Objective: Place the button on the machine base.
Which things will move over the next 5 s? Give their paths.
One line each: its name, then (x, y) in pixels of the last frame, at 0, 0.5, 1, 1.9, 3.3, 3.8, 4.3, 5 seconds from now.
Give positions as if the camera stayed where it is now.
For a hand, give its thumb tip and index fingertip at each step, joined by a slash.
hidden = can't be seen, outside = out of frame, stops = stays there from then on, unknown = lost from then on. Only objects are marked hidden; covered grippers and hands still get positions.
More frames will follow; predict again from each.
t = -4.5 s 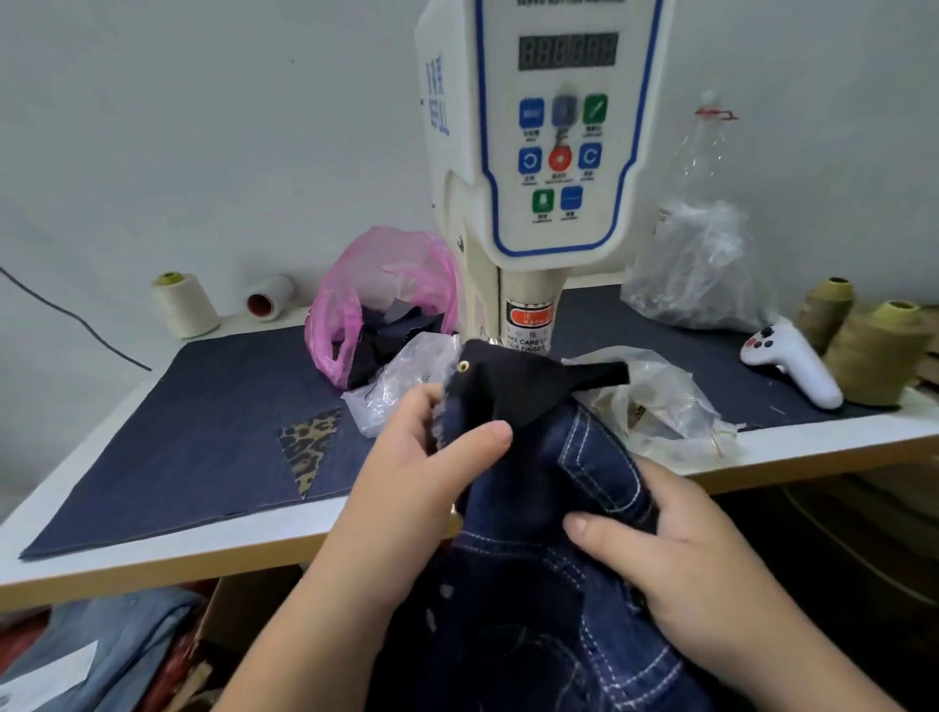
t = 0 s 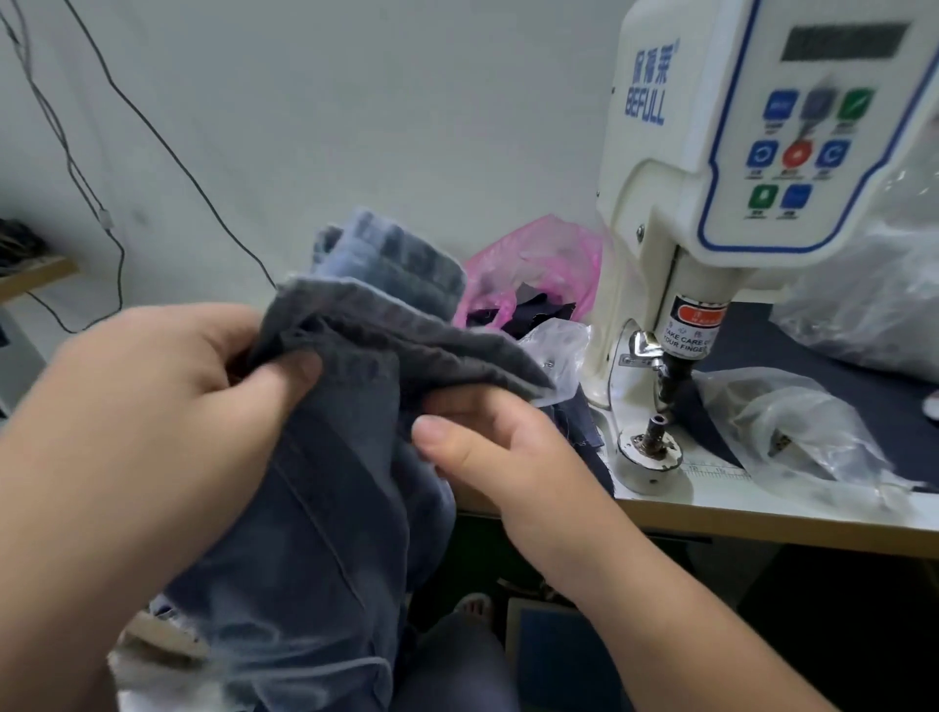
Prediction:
light blue jeans: (337, 455) (420, 397) (489, 338) (430, 380) hidden (459, 277) (357, 288) (391, 433)
left hand: (318, 330)/(321, 356) (402, 252)/(399, 268) (499, 468)/(472, 449) (477, 344)/(474, 293) unknown
right hand: (400, 442)/(399, 398) (397, 418)/(384, 403) (480, 264)/(475, 266) (461, 303)/(464, 276) unknown

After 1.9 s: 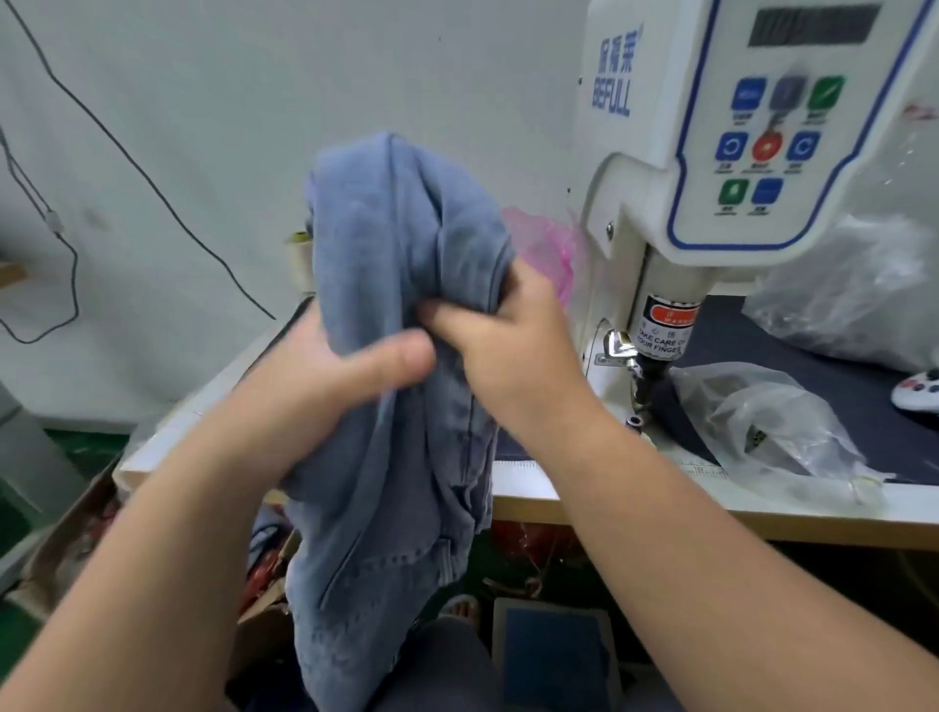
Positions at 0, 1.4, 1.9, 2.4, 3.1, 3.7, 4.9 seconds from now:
light blue jeans: (396, 389) hidden (422, 277) (318, 291) (362, 439) (360, 442) (341, 399)

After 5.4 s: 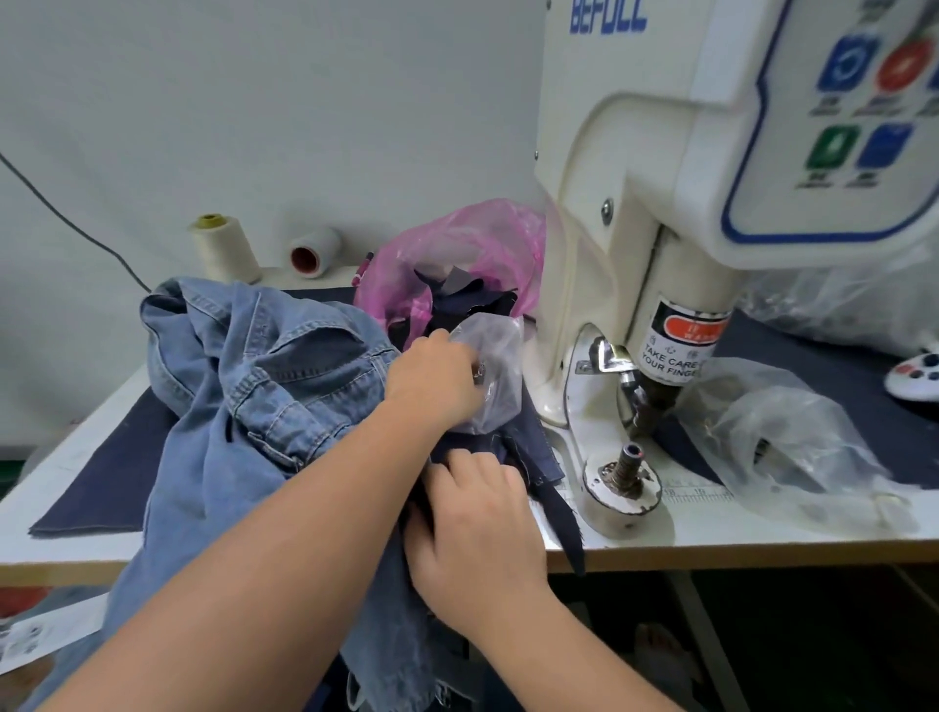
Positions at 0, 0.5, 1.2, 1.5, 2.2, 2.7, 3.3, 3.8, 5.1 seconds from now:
small metal button stud: hidden hidden hidden hidden hidden hidden (602, 411) (655, 454) (657, 454)
small metal button cap: hidden hidden hidden hidden hidden hidden (688, 436) (681, 450) (649, 433)
left hand: (476, 372)/(471, 363) (478, 372)/(482, 364) (474, 379)/(486, 376) (476, 366)/(482, 362) (483, 343)/(473, 347) (479, 359)/(485, 357) (588, 409)/(596, 406) (631, 445)/(651, 441) (635, 446)/(636, 437)
right hand: (424, 506)/(432, 508) (760, 416)/(737, 419) (746, 449)/(750, 474) (753, 445)/(757, 465) (760, 442)/(765, 462) (768, 445)/(769, 463) (685, 435)/(680, 445) (677, 447)/(674, 456) (635, 430)/(645, 447)

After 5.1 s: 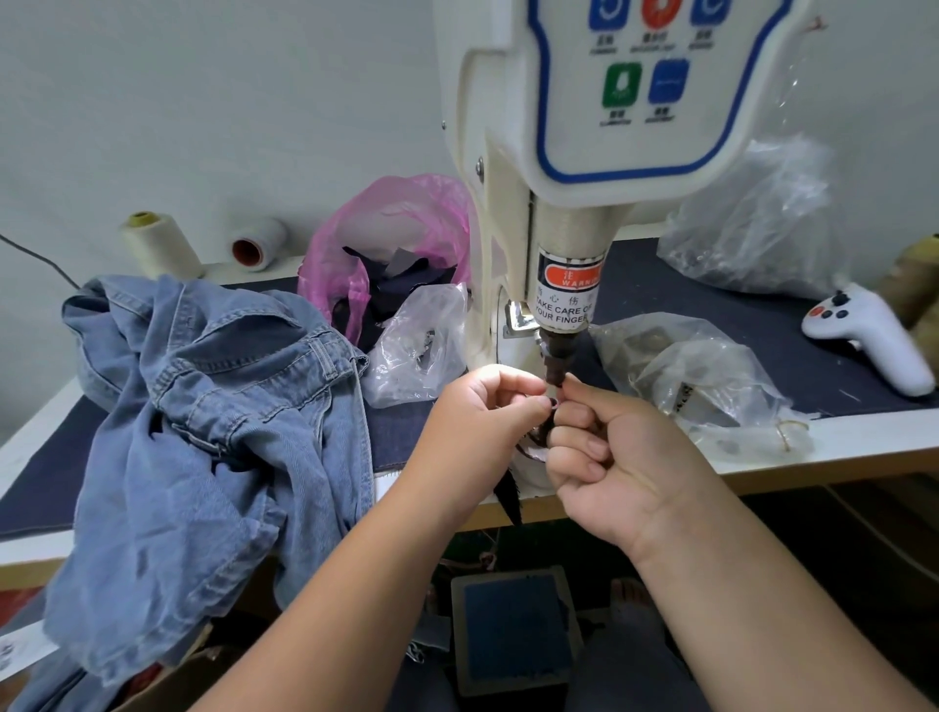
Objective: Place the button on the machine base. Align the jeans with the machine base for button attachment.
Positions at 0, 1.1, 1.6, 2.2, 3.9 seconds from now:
light blue jeans: (213, 448) (213, 448) (213, 448) (213, 448) (301, 487)
left hand: (552, 399)/(552, 390) (543, 385)/(553, 392) (544, 396)/(556, 390) (349, 320)/(341, 301) (217, 341)/(239, 305)
right hand: (553, 384)/(557, 397) (552, 404)/(549, 403) (558, 397)/(550, 394) (570, 401)/(543, 385) (300, 371)/(241, 376)

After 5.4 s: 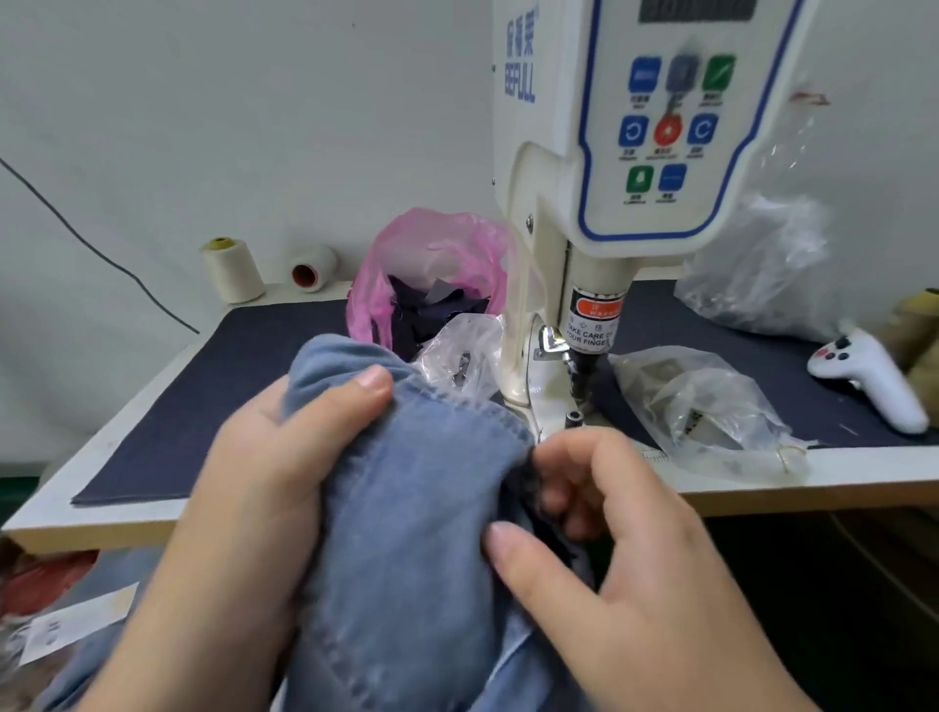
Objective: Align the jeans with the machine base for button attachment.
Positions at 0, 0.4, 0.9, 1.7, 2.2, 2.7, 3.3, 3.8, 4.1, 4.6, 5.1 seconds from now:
light blue jeans: (418, 529) (496, 543) (507, 569) (552, 589) (566, 604) (557, 627) (598, 606) (625, 639) (606, 629) (609, 624) (608, 618)
left hand: (405, 392)/(410, 375) (491, 421)/(486, 385) (486, 501)/(475, 425) (509, 558)/(474, 489) (570, 645)/(522, 622) (641, 529)/(609, 531) (574, 503)/(562, 522) (593, 618)/(608, 528) (585, 551)/(552, 485) (604, 532)/(556, 471) (560, 570)/(541, 517)
right hand: (487, 579)/(497, 484) (577, 458)/(567, 448) (614, 570)/(557, 534) (653, 507)/(634, 506) (660, 514)/(623, 486) (627, 548)/(575, 516) (730, 512)/(736, 511) (752, 587)/(768, 603) (730, 605)/(764, 621) (628, 522)/(545, 497) (634, 487)/(636, 513)

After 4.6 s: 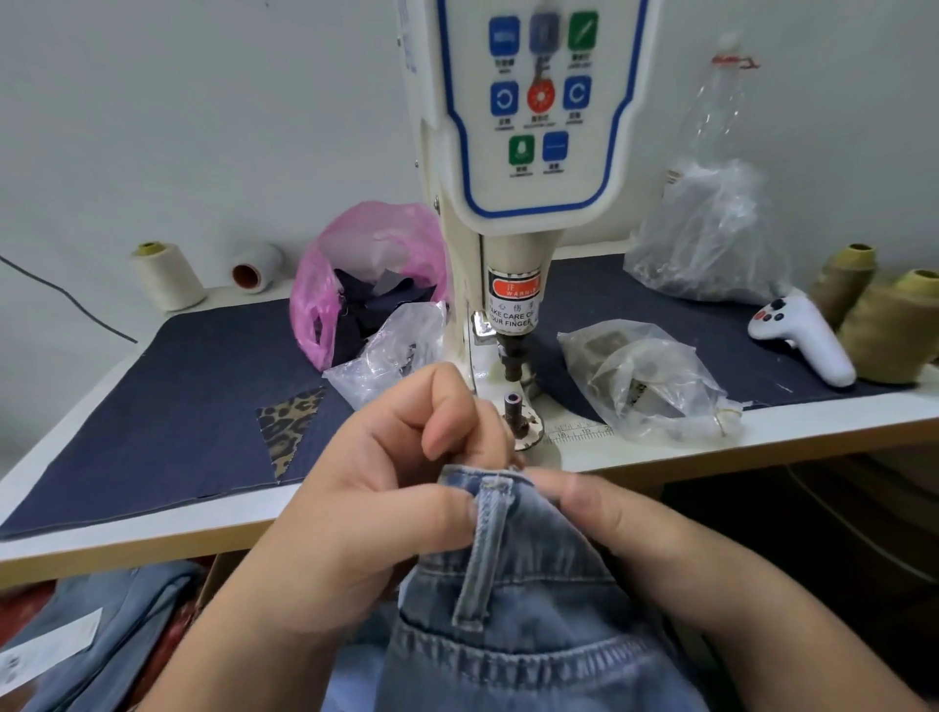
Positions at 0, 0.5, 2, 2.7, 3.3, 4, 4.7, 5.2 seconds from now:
light blue jeans: (521, 609) (523, 601) (513, 575) (510, 516) (518, 503) (515, 496) stops
left hand: (498, 520)/(440, 462) (464, 562)/(427, 511) (522, 472)/(488, 503) (468, 422)/(476, 411) (487, 376)/(488, 375) (493, 373)/(479, 380) (498, 395)/(482, 364) (488, 389)/(481, 364)
right hand: (533, 505)/(470, 485) (557, 466)/(559, 492) (579, 507)/(525, 484) (531, 378)/(509, 377) (549, 484)/(531, 450) (567, 420)/(540, 407) (546, 428)/(517, 393) (536, 420)/(511, 388)

